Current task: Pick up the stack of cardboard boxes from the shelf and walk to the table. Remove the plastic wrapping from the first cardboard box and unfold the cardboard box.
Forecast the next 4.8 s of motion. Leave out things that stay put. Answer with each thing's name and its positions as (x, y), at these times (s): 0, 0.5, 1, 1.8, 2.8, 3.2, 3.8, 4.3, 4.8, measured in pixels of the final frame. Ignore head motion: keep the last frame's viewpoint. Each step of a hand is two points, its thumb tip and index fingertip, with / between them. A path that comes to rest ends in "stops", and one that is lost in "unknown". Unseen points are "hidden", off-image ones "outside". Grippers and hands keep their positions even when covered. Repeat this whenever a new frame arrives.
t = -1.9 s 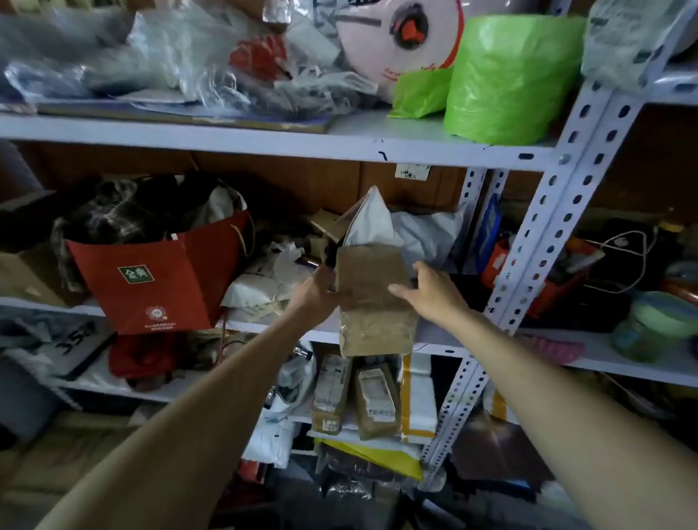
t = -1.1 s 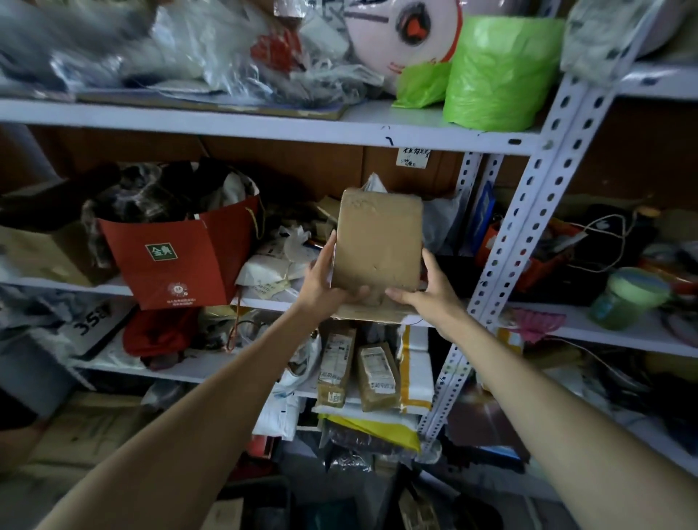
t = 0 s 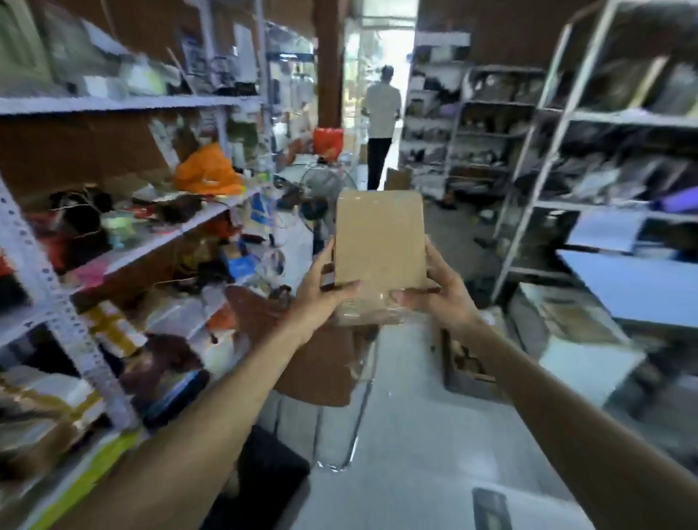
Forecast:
small brown cardboard box: (378, 256) outside outside outside hidden hidden hidden hidden hidden
clear plastic wrapping tape: (376, 310) outside outside outside hidden hidden hidden hidden hidden
left hand: (364, 285)/(337, 237) outside outside outside unknown
right hand: (394, 302)/(414, 237) outside outside unknown

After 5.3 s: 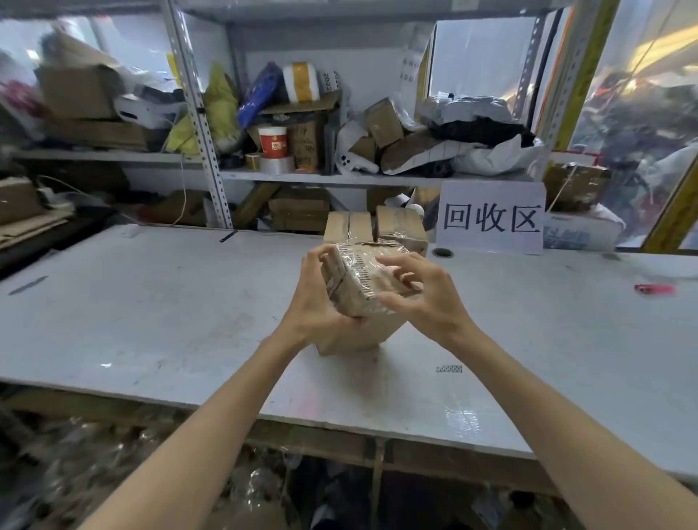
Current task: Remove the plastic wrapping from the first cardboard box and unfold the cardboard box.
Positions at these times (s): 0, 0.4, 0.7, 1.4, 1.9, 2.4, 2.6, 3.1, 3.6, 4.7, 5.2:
small brown cardboard box: (362, 297) (355, 299) (348, 311) (367, 319) (355, 296) (351, 298) (353, 299) (351, 301) (362, 302) stops
clear plastic wrapping tape: (365, 273) (360, 289) (364, 291) (377, 276) (363, 277) (362, 277) (367, 276) (371, 269) (381, 265) (372, 263) (385, 267)
left hand: (372, 319)/(339, 247) (364, 334)/(337, 258) (347, 319)/(343, 260) (380, 320)/(369, 248) (376, 322)/(349, 229) (374, 321)/(341, 232) (377, 325)/(351, 234) (375, 318)/(344, 230) (371, 315)/(352, 238) (364, 270)/(340, 248) (367, 273)/(344, 249)
right hand: (376, 292)/(374, 258) (352, 289)/(353, 260) (375, 292)/(362, 270) (379, 300)/(375, 272) (361, 296)/(365, 287) (354, 294)/(358, 287) (359, 285)/(371, 286) (374, 294)/(388, 274) (397, 272)/(396, 266) (370, 281)/(395, 257) (402, 271)/(402, 278)

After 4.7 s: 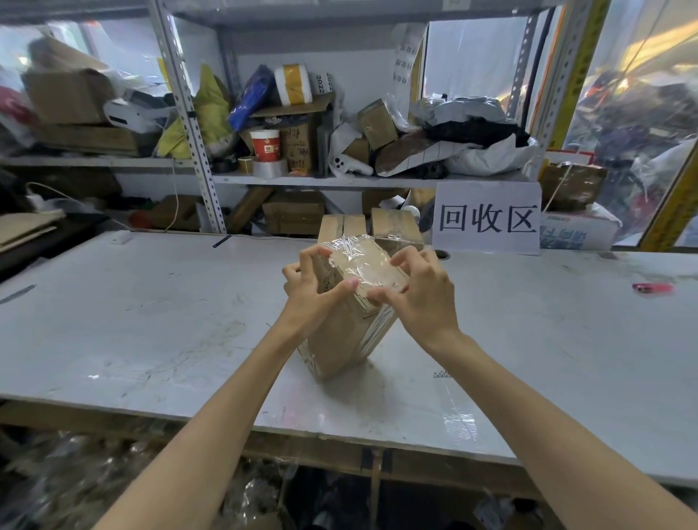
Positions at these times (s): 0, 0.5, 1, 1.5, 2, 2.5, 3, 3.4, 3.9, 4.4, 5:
clear plastic wrapping tape: (365, 268) (379, 271) (374, 276) (376, 286) (379, 287) (381, 287) (386, 292) (408, 303) (402, 300) (406, 292) (400, 301)
left hand: (358, 275)/(332, 252) (361, 278)/(337, 254) (375, 295)/(325, 251) (363, 293)/(319, 249) (375, 301)/(331, 251) (381, 307)/(353, 243) (374, 312)/(334, 236) (376, 300)/(337, 234) (377, 325)/(334, 248) (374, 319)/(318, 245) (379, 321)/(323, 244)
right hand: (364, 287)/(389, 261) (397, 275)/(397, 283) (377, 285)/(385, 259) (403, 272)/(408, 243) (386, 298)/(382, 287) (385, 280)/(380, 276) (376, 297)/(392, 285) (418, 298)/(421, 286) (399, 279)/(399, 287) (401, 265)/(396, 276) (406, 279)/(404, 275)

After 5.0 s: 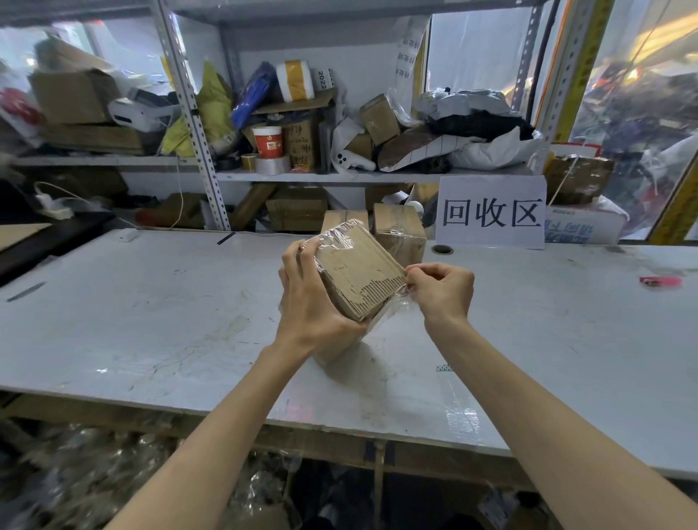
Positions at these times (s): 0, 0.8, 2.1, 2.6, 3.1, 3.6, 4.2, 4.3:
small brown cardboard box: (351, 288) (342, 283) (343, 315) (344, 315) (334, 311) (336, 308) (327, 298) (330, 297)
clear plastic wrapping tape: (401, 295) (390, 308) (391, 275) (383, 281) (360, 276) (356, 298) (354, 314) (358, 312)
left hand: (380, 315)/(324, 239) (364, 322)/(310, 242) (359, 301)/(290, 257) (357, 286)/(310, 259) (344, 302)/(293, 262) (342, 318)/(295, 265) (326, 302)/(290, 272) (330, 304)/(293, 271)
right hand: (407, 273)/(404, 269) (397, 270)/(394, 279) (389, 265)/(395, 267) (390, 269)/(401, 255) (361, 274)/(365, 274) (367, 279)/(365, 281) (353, 309)/(353, 312) (354, 307)/(354, 305)

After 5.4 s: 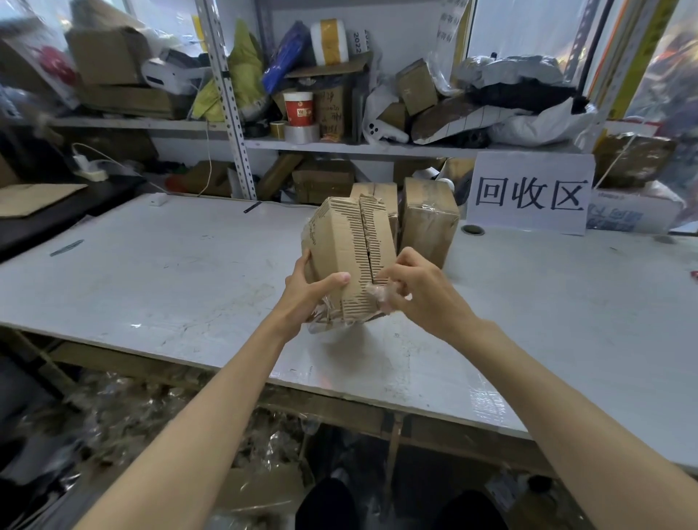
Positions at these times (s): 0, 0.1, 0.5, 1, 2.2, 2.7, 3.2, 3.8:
small brown cardboard box: (349, 261) (349, 261) (362, 263) (356, 259) (360, 271) (364, 267) (354, 263) (350, 263)
clear plastic wrapping tape: (377, 294) (381, 285) (391, 305) (393, 295) (390, 319) (391, 314) (383, 312) (380, 311)
left hand: (349, 273)/(321, 248) (350, 274)/(318, 248) (362, 277)/(324, 246) (372, 269)/(317, 249) (356, 273)/(319, 261) (361, 269)/(320, 259) (346, 268)/(312, 263) (344, 269)/(310, 264)
right hand: (381, 297)/(379, 278) (389, 284)/(387, 268) (397, 298)/(392, 303) (377, 298)/(383, 295) (399, 324)/(404, 315) (392, 319)/(404, 288) (387, 323)/(388, 298) (398, 307)/(393, 305)

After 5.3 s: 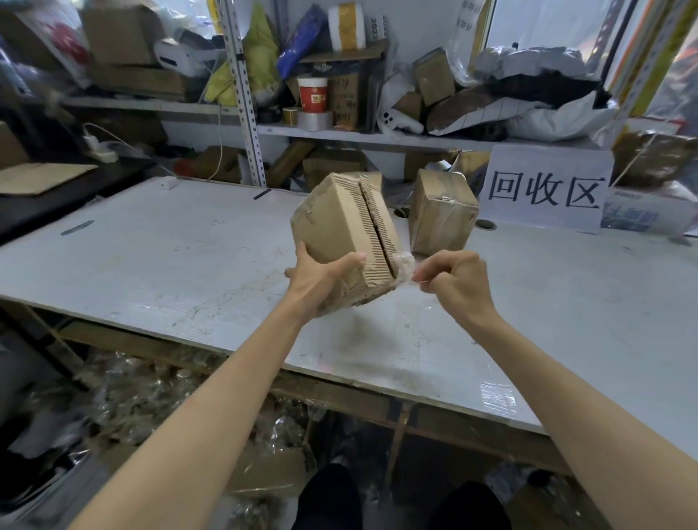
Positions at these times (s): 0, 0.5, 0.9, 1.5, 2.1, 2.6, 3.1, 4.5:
clear plastic wrapping tape: (402, 268) (392, 275) (436, 274) (397, 282) (379, 283) (390, 250) (434, 286) (436, 310)
left hand: (367, 258)/(315, 239) (383, 264)/(315, 246) (362, 268)/(317, 246) (376, 269)/(312, 237) (375, 280)/(309, 220) (363, 288)/(300, 232) (355, 284)/(293, 238) (350, 264)/(300, 246)
right hand: (433, 283)/(411, 275) (384, 280)/(396, 264) (431, 274)/(434, 270) (389, 293)/(399, 263) (380, 286)/(382, 275) (401, 249)/(407, 224) (427, 292)/(429, 285) (390, 248)/(386, 219)

